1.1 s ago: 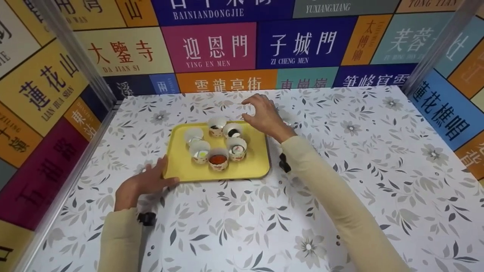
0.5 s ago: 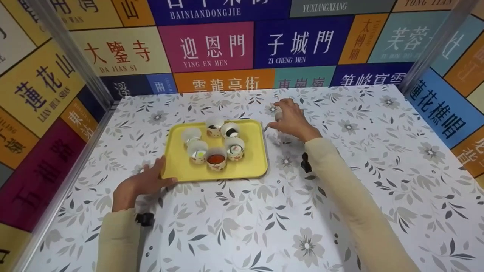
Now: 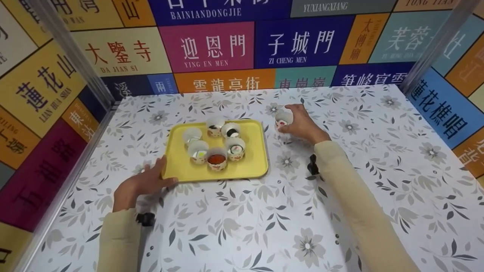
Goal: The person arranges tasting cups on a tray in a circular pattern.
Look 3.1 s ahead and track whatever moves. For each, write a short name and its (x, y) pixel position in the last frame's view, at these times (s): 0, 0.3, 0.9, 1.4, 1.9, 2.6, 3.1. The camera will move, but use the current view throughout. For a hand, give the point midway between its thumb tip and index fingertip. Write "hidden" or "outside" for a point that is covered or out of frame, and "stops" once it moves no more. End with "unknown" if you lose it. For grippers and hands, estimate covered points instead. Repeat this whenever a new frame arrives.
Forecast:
small white patterned tasting cup: (284, 118) (283, 119) (281, 118) (270, 111) (250, 105) (205, 106) (191, 112)
right hand: (287, 114) (287, 115) (287, 114) (276, 106) (255, 102) (210, 103) (197, 110)

